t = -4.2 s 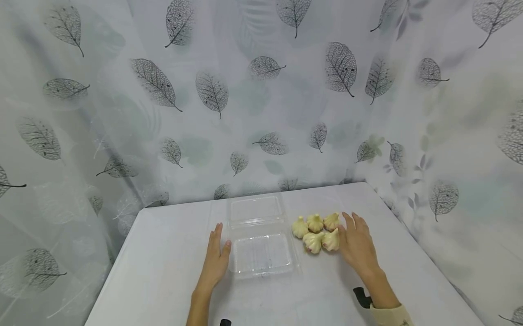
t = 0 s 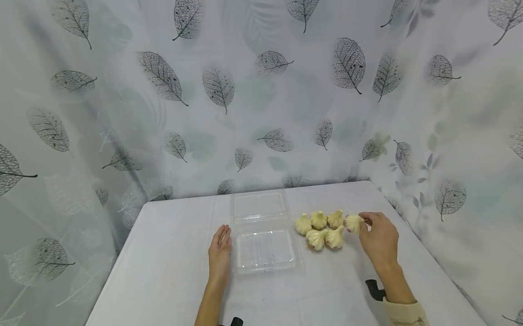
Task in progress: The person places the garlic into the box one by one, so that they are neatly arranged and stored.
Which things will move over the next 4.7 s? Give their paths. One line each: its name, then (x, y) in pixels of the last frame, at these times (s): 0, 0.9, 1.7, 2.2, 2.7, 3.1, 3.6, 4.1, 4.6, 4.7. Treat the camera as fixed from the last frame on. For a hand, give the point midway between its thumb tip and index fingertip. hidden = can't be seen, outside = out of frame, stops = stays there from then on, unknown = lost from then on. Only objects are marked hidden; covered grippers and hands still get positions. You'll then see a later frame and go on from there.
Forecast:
garlic bulb: (352, 224) (345, 222) (336, 220) (330, 219) (324, 219) (318, 218) (311, 217) (305, 218) (299, 218) (298, 218)
right hand: (364, 220) (356, 217) (348, 215) (341, 214) (334, 213) (328, 212) (321, 212) (315, 212) (308, 212) (307, 212)

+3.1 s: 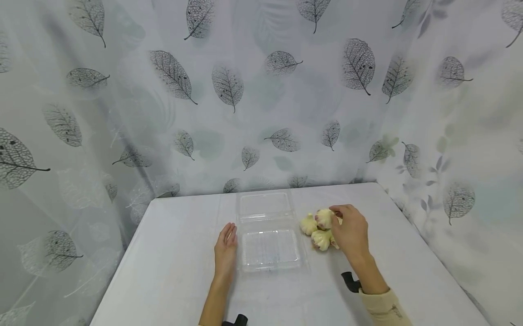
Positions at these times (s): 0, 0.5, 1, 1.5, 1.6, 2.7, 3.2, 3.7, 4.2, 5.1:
garlic bulb: (324, 218) (318, 217) (311, 218) (306, 218) (305, 218) (291, 221) (287, 225) (284, 229) stops
right hand: (335, 213) (328, 213) (321, 213) (315, 212) (314, 212) (298, 216) (294, 219) (291, 223) (290, 226) (289, 228)

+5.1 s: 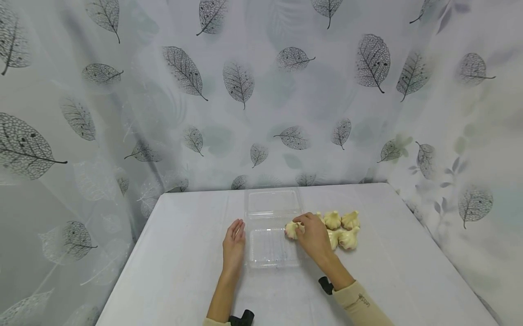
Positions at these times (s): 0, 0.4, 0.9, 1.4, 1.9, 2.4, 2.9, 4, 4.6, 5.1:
right hand: (298, 226) (299, 226) (304, 224) (312, 222) (326, 223) (340, 224) (352, 225) (360, 227) stops

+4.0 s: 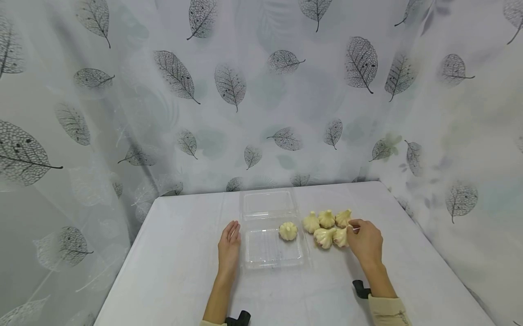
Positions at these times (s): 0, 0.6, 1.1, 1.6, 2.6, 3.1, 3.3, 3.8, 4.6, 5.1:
garlic bulb: (341, 237) (341, 238) (343, 236) (346, 230) (345, 224) (343, 222) (342, 221) (337, 220) (322, 218) (312, 217)
right hand: (352, 225) (352, 227) (355, 226) (359, 222) (359, 218) (356, 216) (355, 215) (349, 214) (333, 211) (322, 210)

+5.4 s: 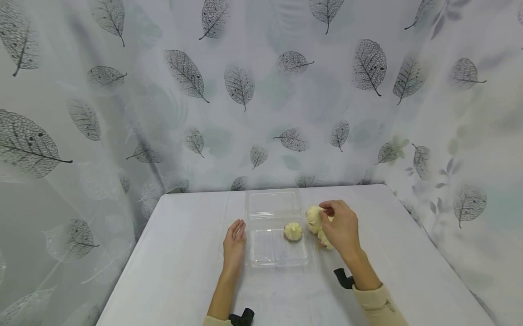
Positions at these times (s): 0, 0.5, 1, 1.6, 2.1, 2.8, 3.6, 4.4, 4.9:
garlic bulb: (315, 216) (308, 216) (302, 216) (297, 216) (293, 217) (287, 219) (281, 221) (276, 226) (274, 228)
right hand: (324, 210) (315, 210) (309, 210) (304, 211) (299, 213) (293, 214) (286, 216) (281, 221) (278, 222)

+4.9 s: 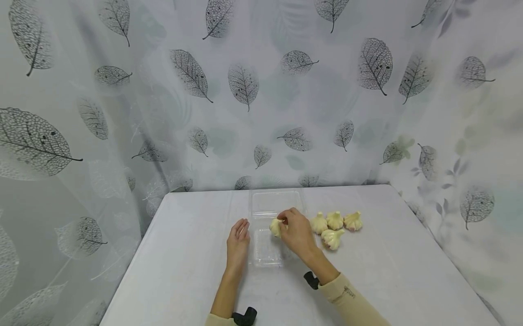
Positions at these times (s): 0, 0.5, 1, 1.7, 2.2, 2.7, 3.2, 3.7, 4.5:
right hand: (281, 222) (280, 223) (282, 225) (283, 225) (284, 224) (289, 223) (298, 221) (312, 220) (333, 225)

